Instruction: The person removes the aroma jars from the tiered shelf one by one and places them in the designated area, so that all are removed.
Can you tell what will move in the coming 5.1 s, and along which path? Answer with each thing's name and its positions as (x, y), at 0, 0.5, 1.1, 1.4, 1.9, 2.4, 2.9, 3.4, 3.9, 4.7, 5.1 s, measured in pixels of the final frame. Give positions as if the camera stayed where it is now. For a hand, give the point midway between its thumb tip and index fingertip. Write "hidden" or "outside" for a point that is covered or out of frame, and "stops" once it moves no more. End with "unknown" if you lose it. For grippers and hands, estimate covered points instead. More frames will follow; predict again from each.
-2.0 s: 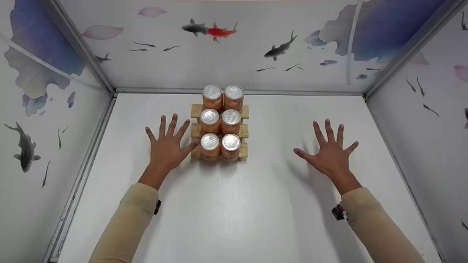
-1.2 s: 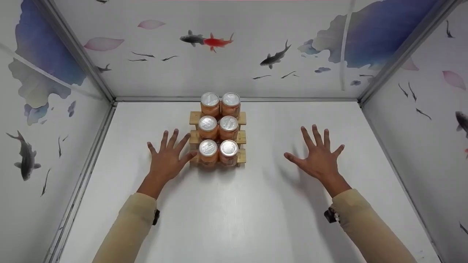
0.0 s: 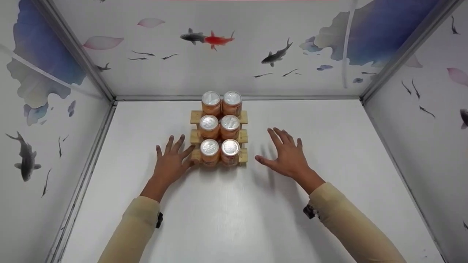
orange jar with silver lid: (230, 151) (230, 151) (230, 151) (230, 151) (230, 151) (233, 151) (239, 150) (249, 148) (260, 146) (268, 142) (270, 142)
right hand: (266, 144) (246, 150) (234, 151) (232, 151) (231, 150) (233, 150) (239, 150) (250, 148) (261, 145) (271, 141) (272, 141)

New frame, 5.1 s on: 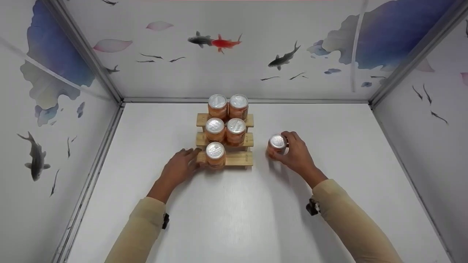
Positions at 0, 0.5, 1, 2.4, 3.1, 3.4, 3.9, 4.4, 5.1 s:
right hand: (279, 145) (278, 144) (279, 143) (276, 139) (269, 139) (265, 141) (258, 145) (251, 150) (242, 156)

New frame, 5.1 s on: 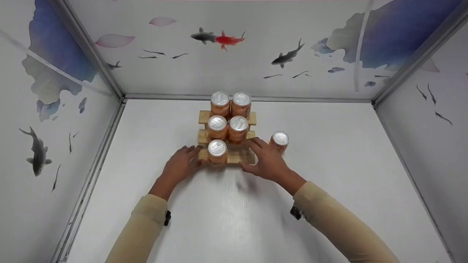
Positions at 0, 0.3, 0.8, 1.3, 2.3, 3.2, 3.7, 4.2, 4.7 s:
orange jar with silver lid: (217, 152) (217, 152) (217, 152) (217, 152) (217, 152) (218, 151) (218, 151) (220, 151) (227, 152)
right hand: (244, 154) (241, 155) (234, 155) (229, 156) (224, 153) (221, 152) (220, 151) (222, 152) (229, 152)

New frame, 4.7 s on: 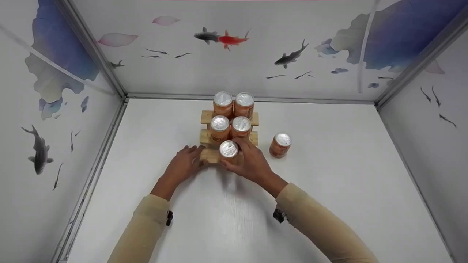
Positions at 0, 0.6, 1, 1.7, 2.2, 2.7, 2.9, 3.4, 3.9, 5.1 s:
orange jar with silver lid: (229, 152) (240, 155) (248, 155) (264, 153) (274, 153) (283, 155) (286, 156) (295, 155) (301, 151) (301, 146)
right hand: (231, 153) (242, 155) (251, 155) (266, 154) (275, 153) (285, 155) (288, 156) (296, 156) (303, 151) (303, 145)

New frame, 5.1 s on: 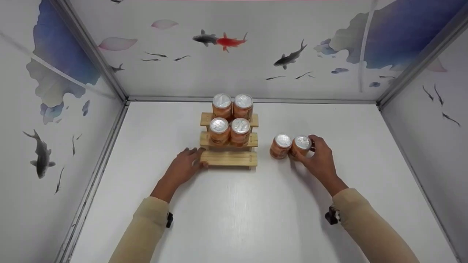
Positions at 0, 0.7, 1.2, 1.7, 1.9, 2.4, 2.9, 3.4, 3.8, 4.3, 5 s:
right hand: (303, 145) (303, 144) (303, 144) (305, 140) (303, 138) (296, 134) (285, 132) (275, 131) (268, 131) (258, 132) (248, 132)

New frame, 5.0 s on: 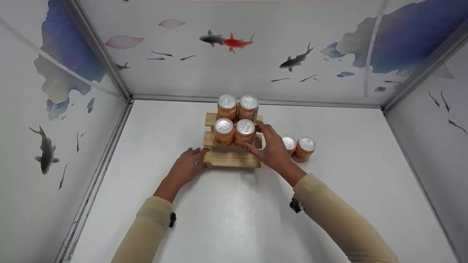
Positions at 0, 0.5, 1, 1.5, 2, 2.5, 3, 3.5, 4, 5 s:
orange jar with silver lid: (245, 132) (245, 132) (245, 132) (245, 132) (245, 132) (249, 133) (255, 131) (263, 131) (273, 131) (292, 131)
right hand: (253, 134) (250, 132) (249, 131) (248, 131) (248, 131) (251, 131) (258, 130) (266, 129) (276, 129) (295, 128)

